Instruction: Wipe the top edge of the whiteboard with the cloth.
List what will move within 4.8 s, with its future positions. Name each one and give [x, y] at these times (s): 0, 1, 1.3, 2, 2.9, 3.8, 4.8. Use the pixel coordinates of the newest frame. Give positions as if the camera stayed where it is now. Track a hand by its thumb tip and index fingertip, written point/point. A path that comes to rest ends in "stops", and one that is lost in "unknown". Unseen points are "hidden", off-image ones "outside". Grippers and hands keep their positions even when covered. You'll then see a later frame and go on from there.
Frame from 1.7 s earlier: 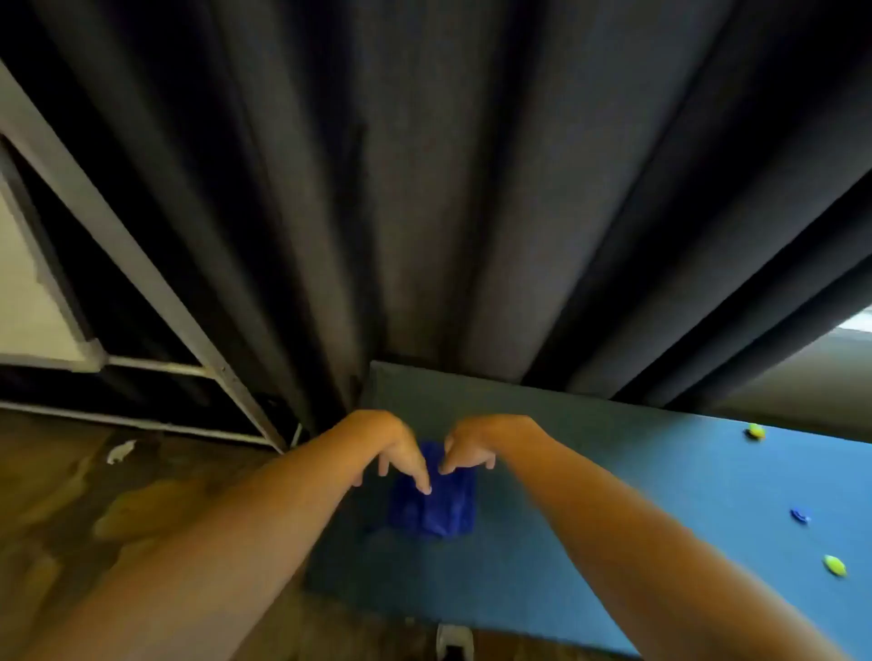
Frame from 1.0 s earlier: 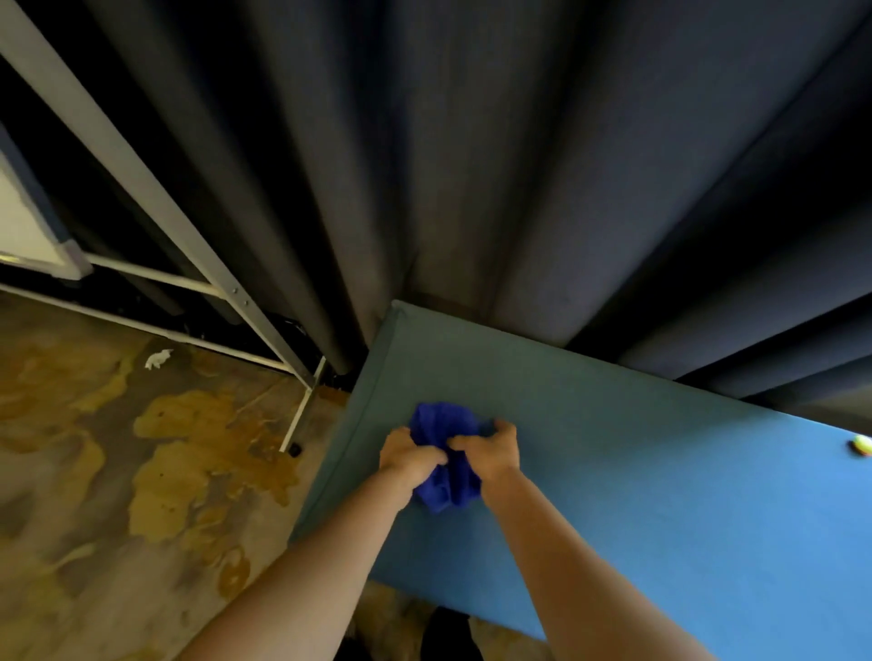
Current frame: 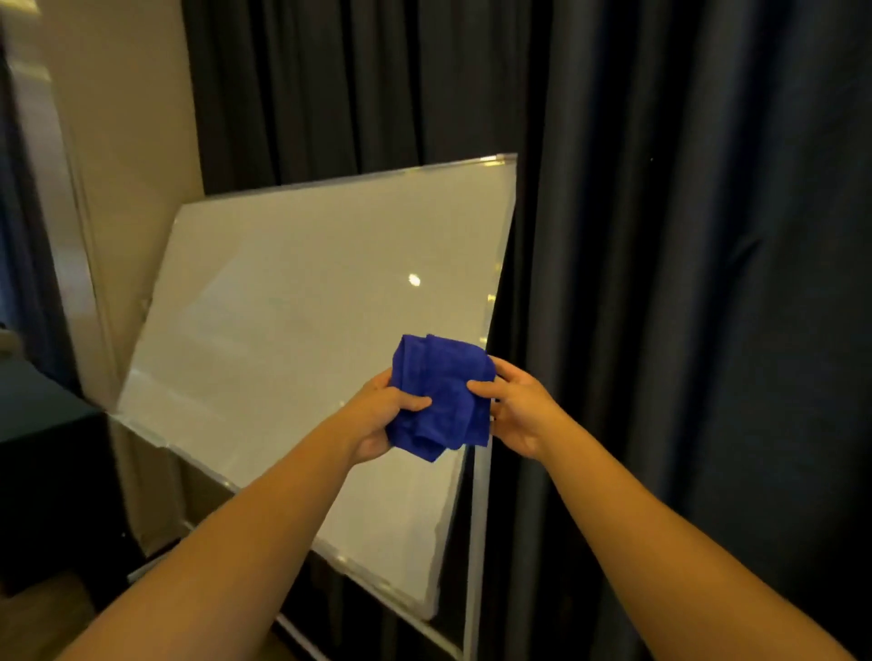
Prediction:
blue cloth: [440, 395] [351, 181] [345, 167] [336, 167] [367, 173] [423, 170] [481, 162]
left hand: [437, 404]/[436, 372] [349, 176]/[349, 168] [350, 161]/[348, 154] [344, 163]/[347, 177] [343, 173]/[345, 185] [373, 203]/[375, 169] [437, 193]/[437, 155]
right hand: [464, 389]/[464, 365] [368, 165]/[376, 133] [365, 150]/[356, 123] [333, 185]/[352, 157] [368, 190]/[387, 158] [425, 182]/[439, 164] [497, 171]/[490, 144]

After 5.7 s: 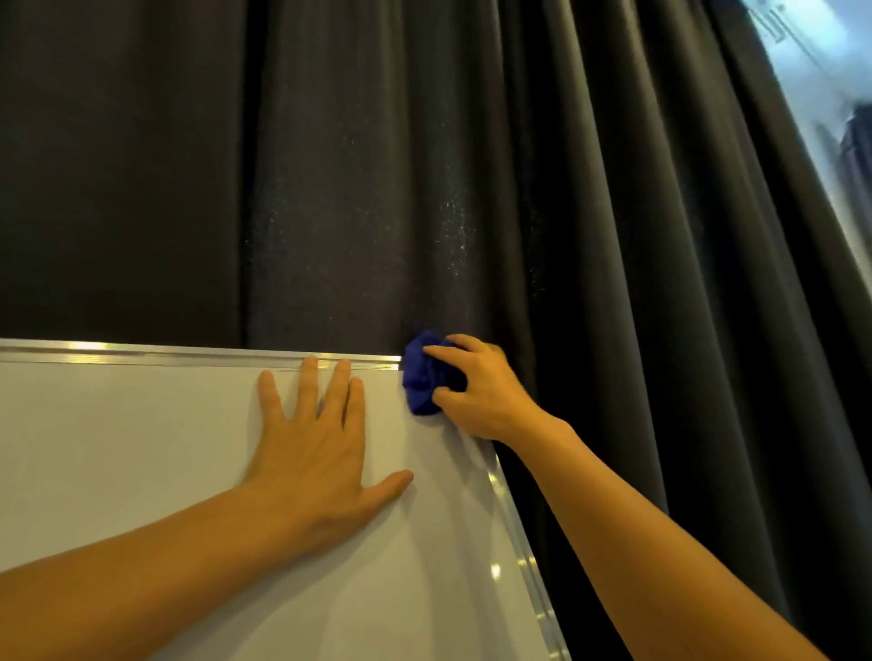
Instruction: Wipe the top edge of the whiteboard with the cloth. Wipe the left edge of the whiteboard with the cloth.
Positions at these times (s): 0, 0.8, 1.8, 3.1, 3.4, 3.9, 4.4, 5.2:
blue cloth: [429, 372] outside outside hidden hidden hidden hidden hidden
left hand: [411, 466]/[361, 366] outside/[487, 521] outside unknown
right hand: [437, 389]/[426, 348] outside/[529, 636] outside unknown

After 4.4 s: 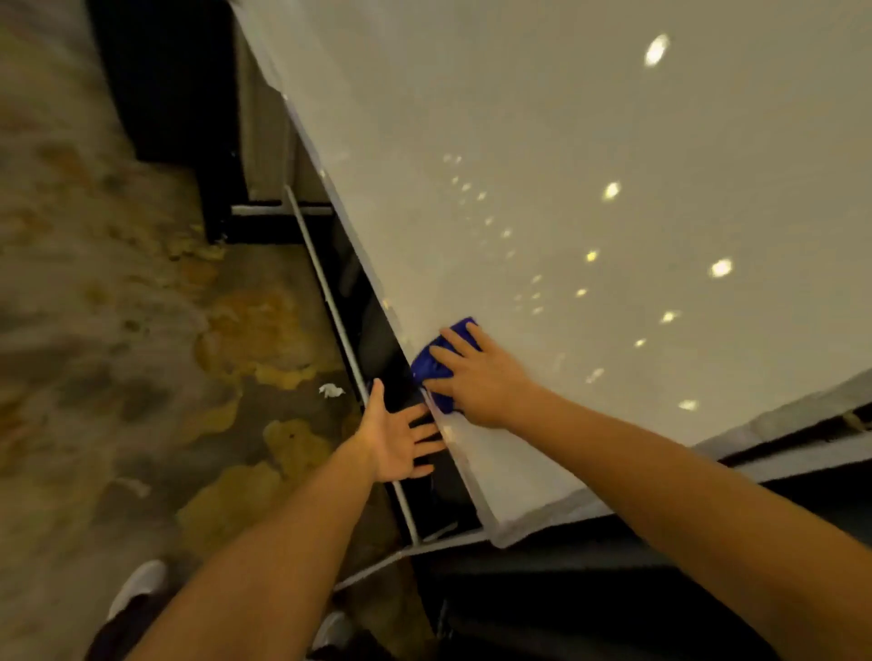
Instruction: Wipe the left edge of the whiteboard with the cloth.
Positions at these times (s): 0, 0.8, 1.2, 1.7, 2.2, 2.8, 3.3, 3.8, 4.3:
blue cloth: [441, 363] [510, 507] [440, 407] [364, 256] [339, 208] [300, 96] [281, 72] [252, 15] [242, 1]
left hand: [376, 377]/[440, 409] [388, 398]/[451, 415] [374, 375]/[441, 395] [351, 296]/[413, 316] [318, 207]/[365, 216] [316, 159]/[345, 173] [266, 109]/[302, 131] [235, 24]/[268, 36] [231, 3]/[260, 23]
right hand: [449, 400]/[425, 375] [547, 524]/[520, 528] [465, 433]/[438, 426] [365, 266]/[347, 263] [346, 212]/[332, 214] [306, 111]/[297, 103] [288, 79]/[278, 71] [254, 34]/[246, 19] [241, 15]/outside

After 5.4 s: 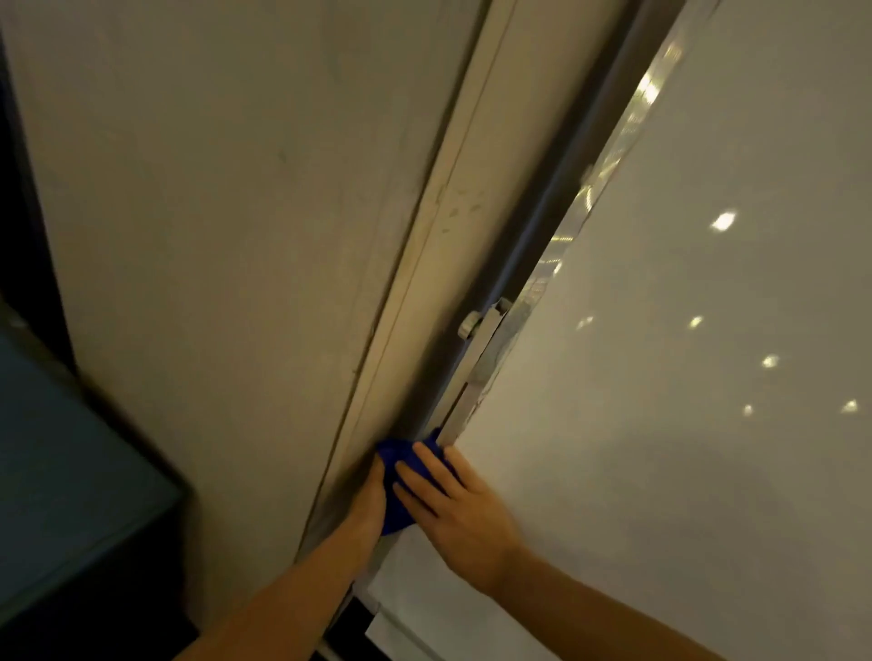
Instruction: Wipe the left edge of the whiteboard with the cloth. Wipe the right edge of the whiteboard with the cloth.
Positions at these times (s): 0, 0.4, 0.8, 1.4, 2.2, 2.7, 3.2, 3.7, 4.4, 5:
blue cloth: [403, 480] [415, 454] [436, 425] [476, 434] [542, 255] [624, 177] [593, 147] [586, 212] [647, 88] outside
left hand: [386, 458]/[402, 469] [389, 441]/[406, 456] [391, 447]/[425, 479] [459, 382]/[457, 384] [563, 307]/[499, 229] [512, 298]/[500, 271] [557, 298]/[513, 264] [634, 231]/[551, 230] [623, 214]/[567, 186] [728, 32]/outside
right hand: [431, 535]/[402, 494] [428, 486]/[418, 435] [439, 449]/[466, 372] [503, 359]/[489, 340] [502, 279]/[511, 209] [614, 131]/[668, 44] [536, 206]/[546, 139] [566, 182]/[583, 168] [635, 33]/[654, 9] outside

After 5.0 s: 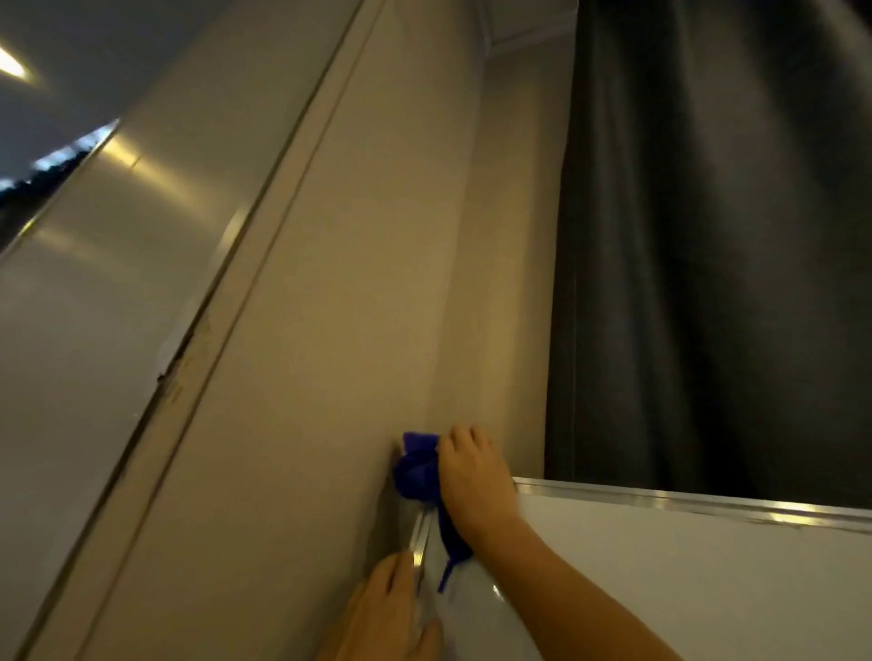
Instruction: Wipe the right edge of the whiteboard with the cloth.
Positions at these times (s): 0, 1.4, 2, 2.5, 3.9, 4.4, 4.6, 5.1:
blue cloth: [429, 484] [736, 511] outside outside hidden hidden hidden hidden
left hand: [433, 579]/[409, 533] [678, 455]/[655, 487] outside/[845, 505] outside outside unknown
right hand: [438, 471]/[441, 450] [708, 470]/[756, 510] outside outside unknown

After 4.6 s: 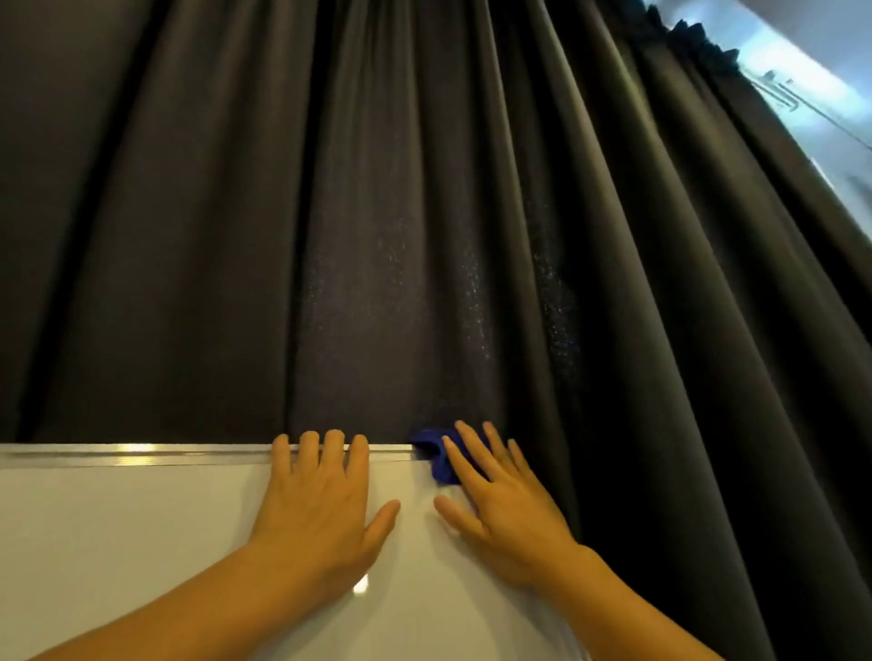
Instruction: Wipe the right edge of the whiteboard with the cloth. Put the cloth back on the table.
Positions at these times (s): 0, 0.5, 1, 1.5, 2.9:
blue cloth: [444, 454] [491, 468] [535, 585] hidden hidden
left hand: [398, 494]/[362, 429] [444, 495]/[412, 424] [509, 602]/[520, 556] unknown
right hand: [438, 488]/[450, 425] [526, 508]/[505, 461] outside unknown

